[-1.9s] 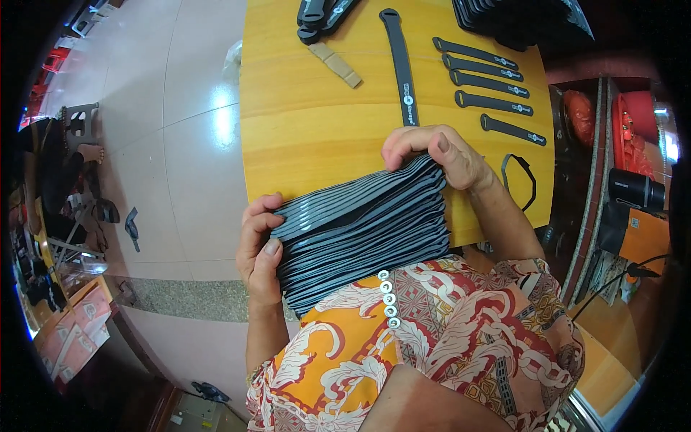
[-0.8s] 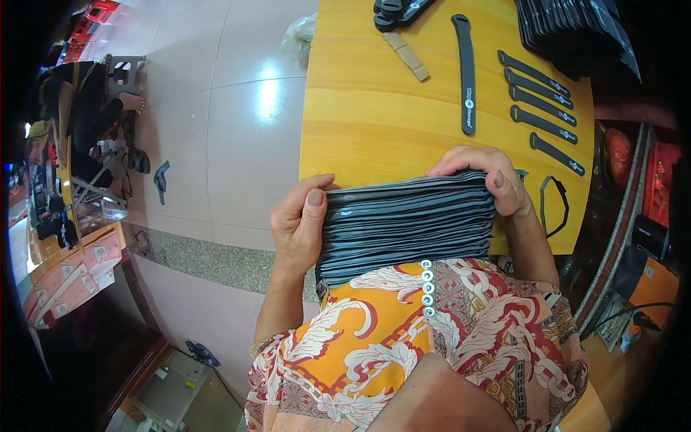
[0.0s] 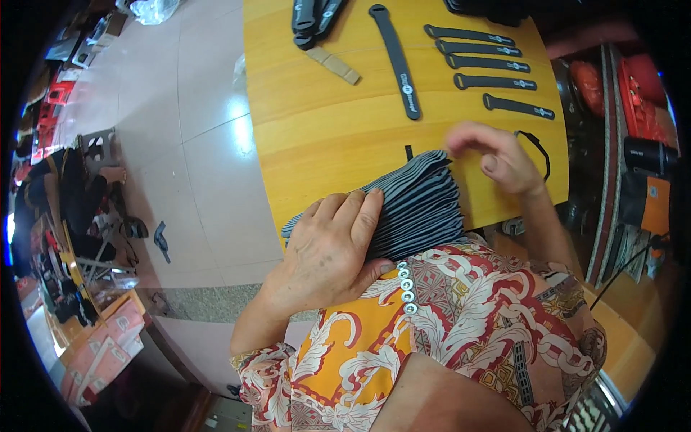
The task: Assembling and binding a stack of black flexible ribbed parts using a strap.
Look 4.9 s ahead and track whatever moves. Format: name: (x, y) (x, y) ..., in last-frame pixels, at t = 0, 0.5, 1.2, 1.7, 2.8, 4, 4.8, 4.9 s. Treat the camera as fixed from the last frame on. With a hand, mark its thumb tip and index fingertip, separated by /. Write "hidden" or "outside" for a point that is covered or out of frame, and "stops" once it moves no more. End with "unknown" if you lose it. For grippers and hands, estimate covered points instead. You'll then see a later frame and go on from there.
stack of black flexible straps: (389, 211) (392, 219) (362, 191) (343, 166) (274, 174) (355, 147) (353, 152) (353, 153)
left hand: (381, 267)/(376, 192) (364, 275)/(376, 191) (359, 226)/(331, 151) (359, 208)/(306, 133) (262, 215)/(282, 161) (364, 156)/(344, 139) (364, 161)/(310, 139) (363, 164)/(284, 136)
right hand: (495, 153)/(458, 143) (445, 249)/(453, 247) (409, 201)/(399, 192) (376, 164)/(367, 155) (339, 131)/(326, 113) (379, 129)/(351, 104) (361, 151)/(342, 99) (364, 149)/(346, 99)

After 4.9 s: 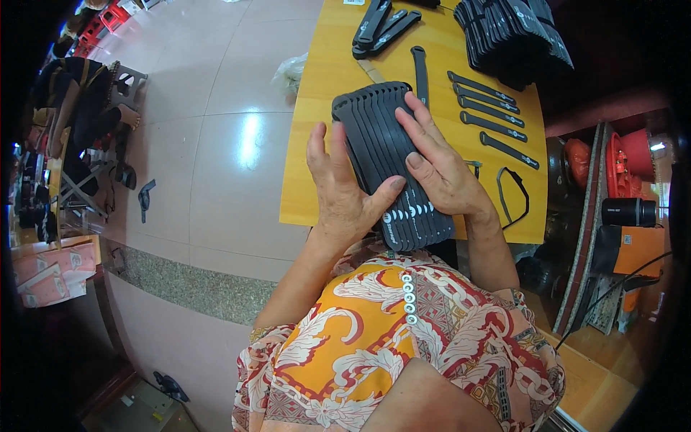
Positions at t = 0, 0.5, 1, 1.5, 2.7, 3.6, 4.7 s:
tan cardboard strip: (369, 71) (369, 71) (369, 71) (369, 71) (447, 246) (430, 247) (426, 249)
left hand: (395, 176)/(333, 125) (402, 195)/(369, 125) (411, 206)/(398, 143) (407, 216)/(409, 162) (412, 202)/(415, 147) stops
right hand: (404, 160)/(400, 114) (399, 169)/(397, 116) (409, 152)/(400, 112) (434, 88)/(422, 77) (452, 251)/(450, 240) (428, 250)/(424, 252) (428, 245)/(427, 242)

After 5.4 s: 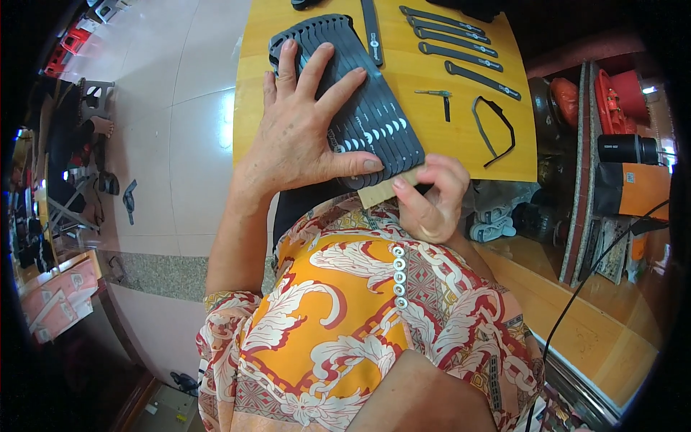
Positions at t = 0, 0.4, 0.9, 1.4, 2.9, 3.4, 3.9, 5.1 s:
stack of black flexible straps: (348, 99) (344, 101) (345, 95) (345, 92) (341, 100) (348, 104) (359, 111) (364, 103)
tan cardboard strip: (393, 187) (386, 182) (383, 172) (387, 173) (384, 175) (393, 35) (306, 31) (301, 15)
left hand: (374, 169)/(359, 79) (370, 148)/(358, 80) (372, 165)/(360, 83) (376, 172)/(361, 83) (369, 117)/(369, 76) (388, 148)/(369, 91) (400, 158)/(384, 101) (389, 151)/(375, 93)
right hand: (398, 192)/(393, 185) (402, 188)/(397, 176) (400, 191)/(383, 176) (413, 187)/(406, 172) (402, 185)/(384, 173) (406, 41)/(399, 32) (308, 21)/(311, 28) outside

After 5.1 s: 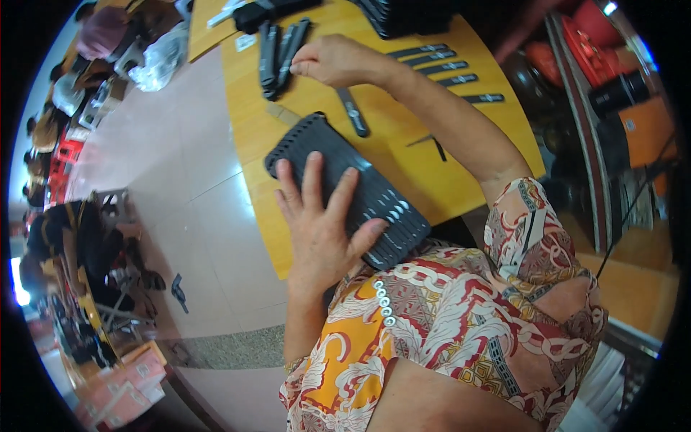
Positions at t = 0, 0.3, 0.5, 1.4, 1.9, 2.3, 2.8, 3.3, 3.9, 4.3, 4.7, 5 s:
stack of black flexible straps: (345, 189) (344, 195) (323, 198) (322, 187) (319, 187) (318, 190) (325, 188) stops
thin black binding strap: (442, 186) (442, 186) (442, 186) (407, 107) (294, 171) (301, 166) (302, 153) (343, 158) (343, 154) (342, 150) (350, 158) (356, 149)
left hand: (380, 222)/(352, 177) (369, 225)/(340, 182) (350, 227)/(318, 182) (349, 211)/(320, 173) (357, 213)/(326, 169) (336, 203)/(328, 171) (323, 202)/(323, 176) (323, 206)/(325, 173) (325, 207)/(327, 174) stops
right hand: (296, 71)/(306, 72) (479, 103)/(479, 99) (482, 150)/(483, 142) (457, 107)/(451, 65) (338, 195)/(322, 184) (343, 196)/(330, 189) (327, 152)/(331, 144) (367, 115)/(357, 119) (352, 106)/(343, 133) (352, 96)/(343, 115) (349, 104)/(353, 86) (361, 91)/(352, 96)

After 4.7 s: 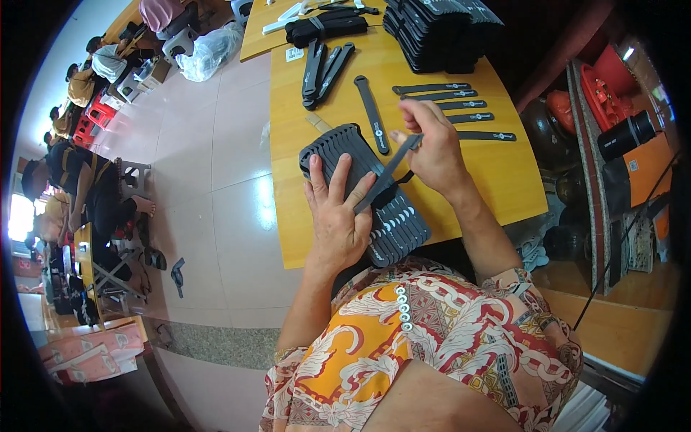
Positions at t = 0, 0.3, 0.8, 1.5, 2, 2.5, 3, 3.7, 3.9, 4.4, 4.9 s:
thin black binding strap: (391, 170) (398, 161) (401, 177) (398, 216) (407, 202) (414, 188) (352, 149) (355, 140) (363, 138) (380, 142) (376, 150)
left hand: (361, 209)/(371, 179) (364, 210)/(372, 181) (363, 210)/(373, 179) (367, 203)/(364, 174) (362, 202)/(358, 173) (360, 203)/(357, 175) (367, 206)/(367, 185) (368, 206)/(362, 188) (360, 204)/(360, 189) (365, 210)/(361, 192) (357, 201)/(359, 195)
right hand: (400, 119)/(406, 104) (414, 109)/(405, 112) (428, 167)/(398, 141) (385, 179)/(378, 156) (454, 227)/(442, 208) (453, 197)/(442, 183) (391, 185)/(386, 176) (387, 206)/(382, 201) (386, 207)/(384, 205) (390, 205)/(376, 199) (393, 194)/(379, 190)

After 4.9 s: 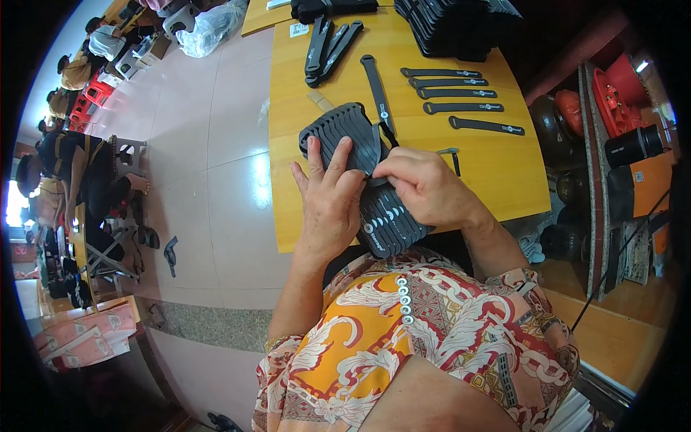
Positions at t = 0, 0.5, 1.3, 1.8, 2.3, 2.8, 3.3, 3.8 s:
thin black binding strap: (380, 132) (376, 128) (385, 142) (379, 175) (589, 87) (357, 176) (381, 170) (401, 165)
left hand: (357, 184)/(360, 178) (354, 185)/(354, 180) (377, 197)/(356, 182) (384, 199)/(355, 179) (385, 198)/(357, 180) (395, 210)/(364, 175) (364, 176)/(362, 173) (357, 176)/(357, 171)
right hand: (396, 179)/(381, 174) (464, 146)/(459, 131) (393, 125)/(387, 121) (420, 166)/(414, 147) (556, 62)/(534, 50) (367, 173)/(385, 173) (397, 160)/(391, 155) (460, 121)/(454, 111)

